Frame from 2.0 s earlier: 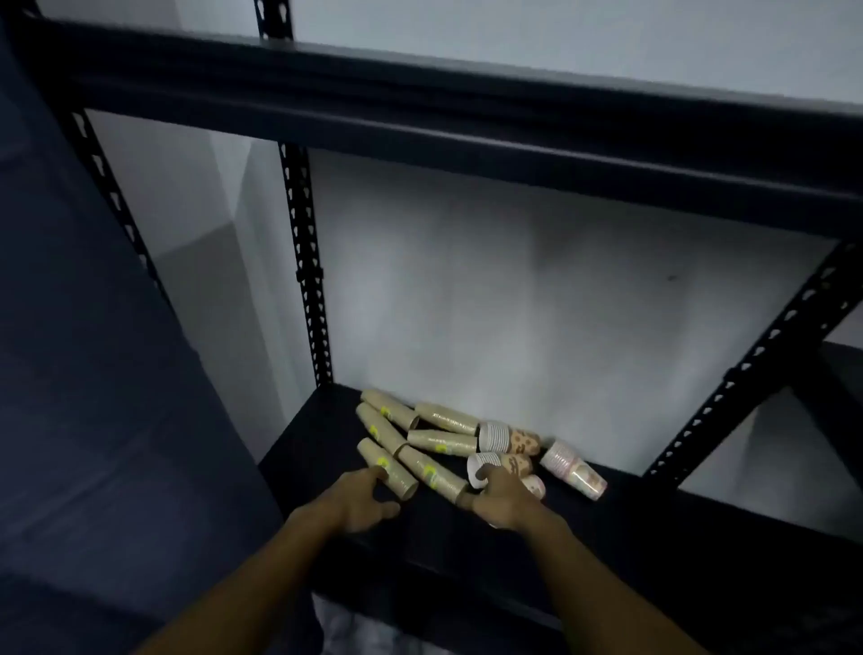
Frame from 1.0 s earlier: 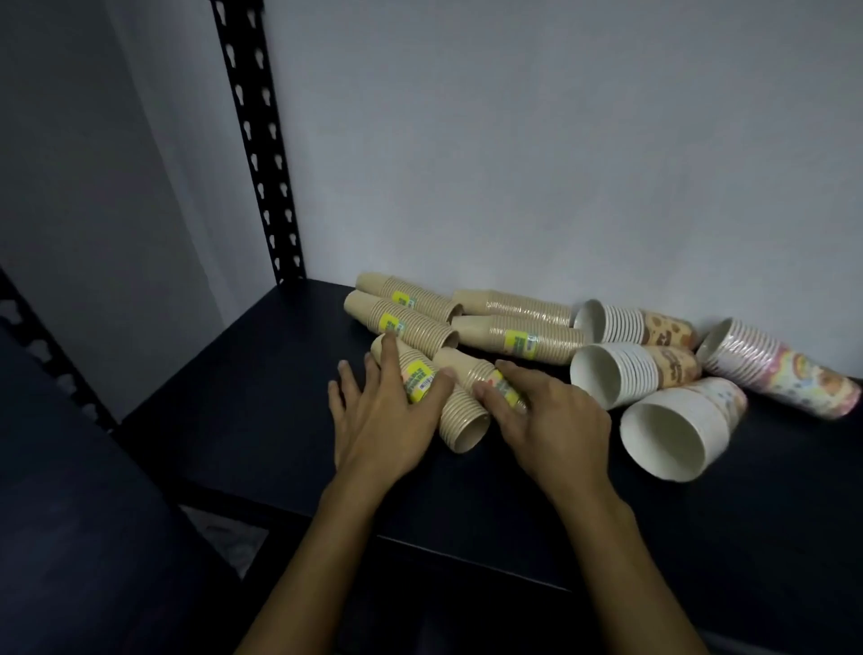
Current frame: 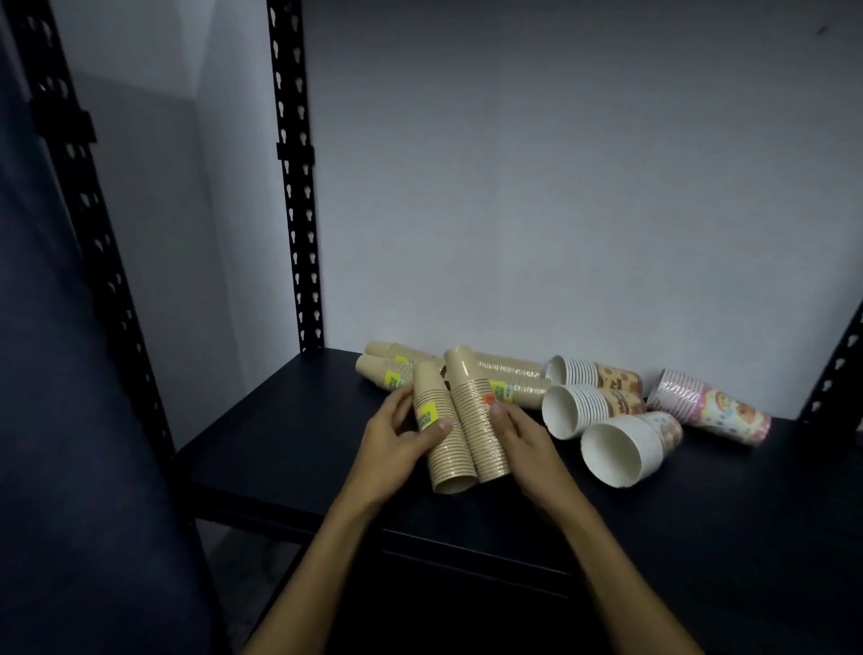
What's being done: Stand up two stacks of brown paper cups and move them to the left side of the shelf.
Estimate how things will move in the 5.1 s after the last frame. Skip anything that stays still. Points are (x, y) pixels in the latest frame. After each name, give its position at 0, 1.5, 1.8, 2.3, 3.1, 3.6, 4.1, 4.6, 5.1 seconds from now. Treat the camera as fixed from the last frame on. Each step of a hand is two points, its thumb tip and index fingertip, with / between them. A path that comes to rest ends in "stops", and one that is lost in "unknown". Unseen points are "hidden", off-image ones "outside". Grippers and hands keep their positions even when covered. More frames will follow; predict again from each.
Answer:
stack of brown paper cups: (441, 428) (436, 397) (438, 398) (438, 397) (438, 399) (433, 402) (314, 408) (244, 382) (242, 379)
stack of brown paper cups: (476, 413) (480, 398) (482, 399) (482, 399) (481, 399) (477, 401) (363, 399) (289, 373) (287, 372)
left hand: (450, 428)/(421, 384) (454, 450)/(437, 396) (455, 454)/(435, 404) (457, 455)/(436, 404) (449, 437)/(431, 394) (446, 438)/(428, 399) (335, 448)/(315, 408) (262, 415)/(240, 404) (263, 418)/(239, 411)
right hand: (491, 404)/(473, 407) (469, 450)/(474, 409) (469, 447)/(477, 404) (466, 444)/(477, 400) (471, 418)/(480, 388) (466, 429)/(473, 400) (354, 431)/(358, 398) (280, 397)/(290, 376) (278, 398)/(296, 369)

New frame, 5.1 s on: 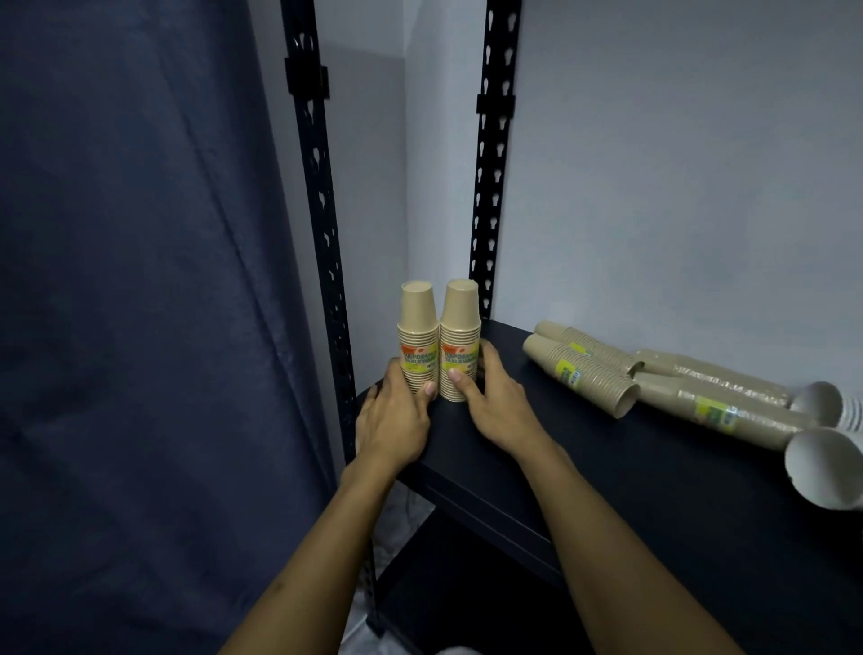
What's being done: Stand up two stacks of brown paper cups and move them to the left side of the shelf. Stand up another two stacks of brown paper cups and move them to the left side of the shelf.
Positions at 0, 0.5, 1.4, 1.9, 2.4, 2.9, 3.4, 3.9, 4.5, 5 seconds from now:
stack of brown paper cups: (580, 375) (580, 375) (580, 375) (588, 363) (575, 361) (597, 413) (600, 427) (598, 385) (590, 386) (588, 388)
stack of brown paper cups: (589, 348) (589, 348) (589, 348) (594, 344) (595, 356) (630, 411) (641, 423) (648, 397) stops
left hand: (431, 381)/(411, 370) (442, 437)/(410, 399) (608, 353)/(543, 377) (594, 360)/(553, 372) (565, 351)/(532, 352) (595, 395)/(554, 387) (601, 402)/(575, 416) (607, 430)/(578, 378) (574, 437)/(564, 362) (586, 442)/(573, 389)
right hand: (449, 366)/(468, 339) (510, 439)/(520, 415) (663, 413)/(668, 415) (623, 356)/(626, 347) (596, 375)/(611, 364) (630, 434)/(650, 432) (635, 420)/(646, 438) (618, 457)/(634, 411) (620, 452)/(633, 401) (614, 454)/(633, 400)

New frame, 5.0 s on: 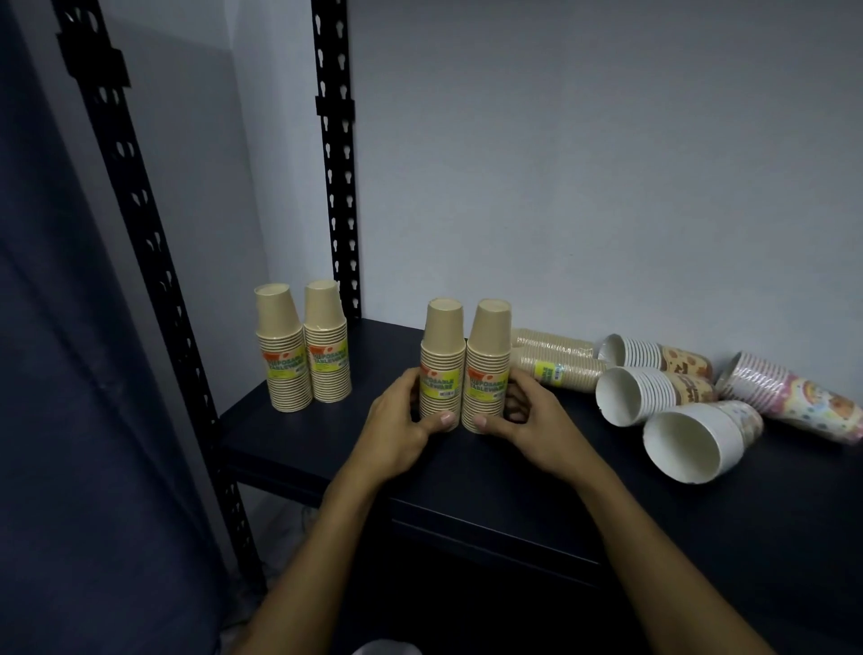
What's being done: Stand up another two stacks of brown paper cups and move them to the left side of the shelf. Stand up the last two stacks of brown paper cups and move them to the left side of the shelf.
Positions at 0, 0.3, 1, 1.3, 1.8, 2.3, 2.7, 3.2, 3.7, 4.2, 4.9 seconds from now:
stack of brown paper cups: (442, 365) (442, 365) (439, 368) (415, 376) (285, 381) (281, 376) stops
stack of brown paper cups: (487, 366) (486, 368) (483, 372) (462, 379) (333, 375) (328, 366) stops
stack of brown paper cups: (557, 370) (557, 370) (557, 370) (557, 370) (557, 370) (557, 370) (557, 370) (557, 370) (557, 370) (557, 370) (529, 357)
left hand: (452, 415)/(437, 370) (459, 418)/(435, 373) (458, 424)/(433, 380) (437, 428)/(411, 385) (315, 433)/(274, 399) (312, 426)/(268, 406) (310, 422)/(265, 394) (311, 424)/(252, 392) (334, 476)/(306, 473) (486, 435)/(469, 401) (511, 336)/(502, 326)
right hand: (475, 420)/(485, 370) (473, 422)/(482, 381) (472, 429)/(480, 384) (447, 432)/(461, 385) (329, 430)/(352, 387) (321, 420)/(340, 388) (328, 417)/(344, 388) (324, 419)/(347, 390) (434, 464)/(448, 428) (521, 422)/(537, 383) (552, 382)/(552, 345)

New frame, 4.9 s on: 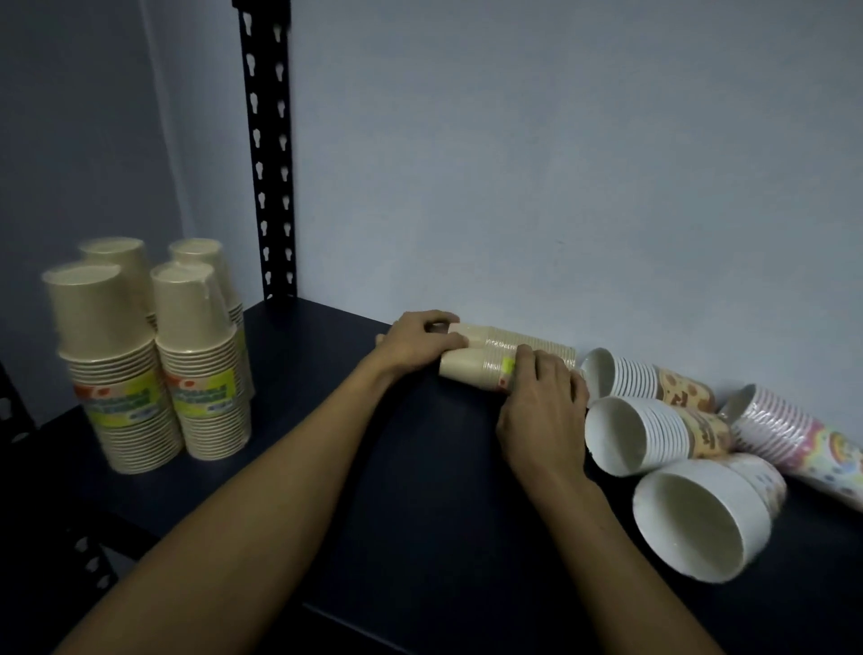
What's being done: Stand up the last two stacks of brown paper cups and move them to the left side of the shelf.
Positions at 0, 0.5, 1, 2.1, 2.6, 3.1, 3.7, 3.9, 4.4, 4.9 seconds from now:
stack of brown paper cups: (510, 340) (466, 318) (407, 354) (427, 373) (429, 372) (428, 370) (430, 370) (430, 371) (424, 378) (406, 394)
stack of brown paper cups: (494, 369) (485, 354) (513, 362) (494, 383) (491, 381) (490, 379) (491, 379) (491, 380) (488, 389) (473, 408)
left hand: (474, 338)/(466, 324) (424, 324)/(425, 299) (365, 288)/(372, 273) (428, 440)/(422, 360) (430, 438)/(419, 371) (432, 437)/(417, 373) (437, 437)/(416, 380) (439, 438)/(417, 382) (432, 455)/(410, 391) (406, 472)/(389, 410)
right hand: (519, 402)/(524, 355) (495, 394)/(505, 345) (495, 380)/(516, 353) (474, 439)/(485, 388) (469, 440)/(478, 390) (460, 441)/(478, 388) (456, 435)/(482, 384) (457, 436)/(484, 389) (453, 447)/(476, 399) (440, 467)/(468, 420)

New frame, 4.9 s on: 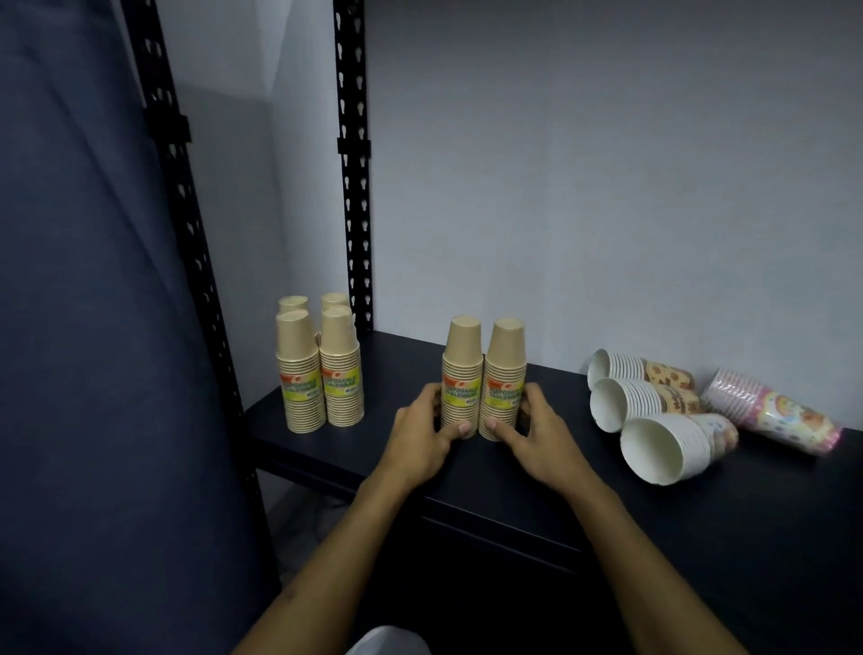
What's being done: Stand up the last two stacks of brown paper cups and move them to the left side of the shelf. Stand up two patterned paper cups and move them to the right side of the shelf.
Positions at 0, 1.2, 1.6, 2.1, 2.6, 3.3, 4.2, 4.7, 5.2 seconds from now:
stack of brown paper cups: (461, 378) (392, 394) (323, 400) (309, 392) (309, 391) (307, 391) (307, 391) (307, 391) hidden
stack of brown paper cups: (503, 380) (434, 388) (369, 390) (354, 384) stops
left hand: (465, 427)/(451, 391) (402, 407)/(387, 347) (333, 415)/(310, 359) (312, 408)/(291, 361) (311, 408)/(289, 355) (296, 439)/(257, 398) (621, 504)/(603, 470) (611, 422)/(588, 415) (643, 407)/(609, 390)
right hand: (486, 420)/(502, 393) (427, 395)/(435, 357) (360, 402)/(370, 360) (345, 396)/(356, 351) (346, 397)/(357, 351) (407, 449)/(419, 407) (707, 540)/(713, 522) (732, 489)/(735, 512) (694, 408)/(720, 461)

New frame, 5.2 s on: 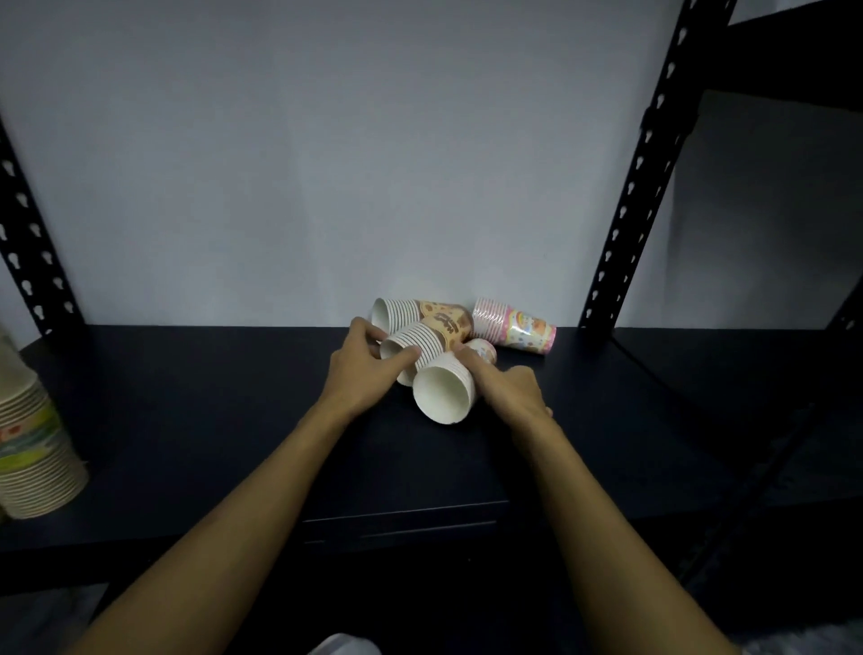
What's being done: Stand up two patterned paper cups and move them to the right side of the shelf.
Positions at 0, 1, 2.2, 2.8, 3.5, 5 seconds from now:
brown patterned birthday cup stack: (423, 340) (458, 348) (455, 349) (456, 350) (460, 351) (586, 352)
pink patterned cup stack: (453, 381) (517, 359) (515, 356) (515, 355) (520, 358) (645, 364)
left hand: (417, 349)/(387, 340) (472, 388)/(458, 336) (468, 396)/(450, 345) (467, 396)/(452, 347) (475, 403)/(453, 349) (565, 408)/(531, 377)
right hand: (455, 341)/(484, 380) (514, 395)/(526, 346) (512, 395)/(526, 353) (505, 392)/(521, 350) (510, 396)/(527, 353) (626, 414)/(686, 396)

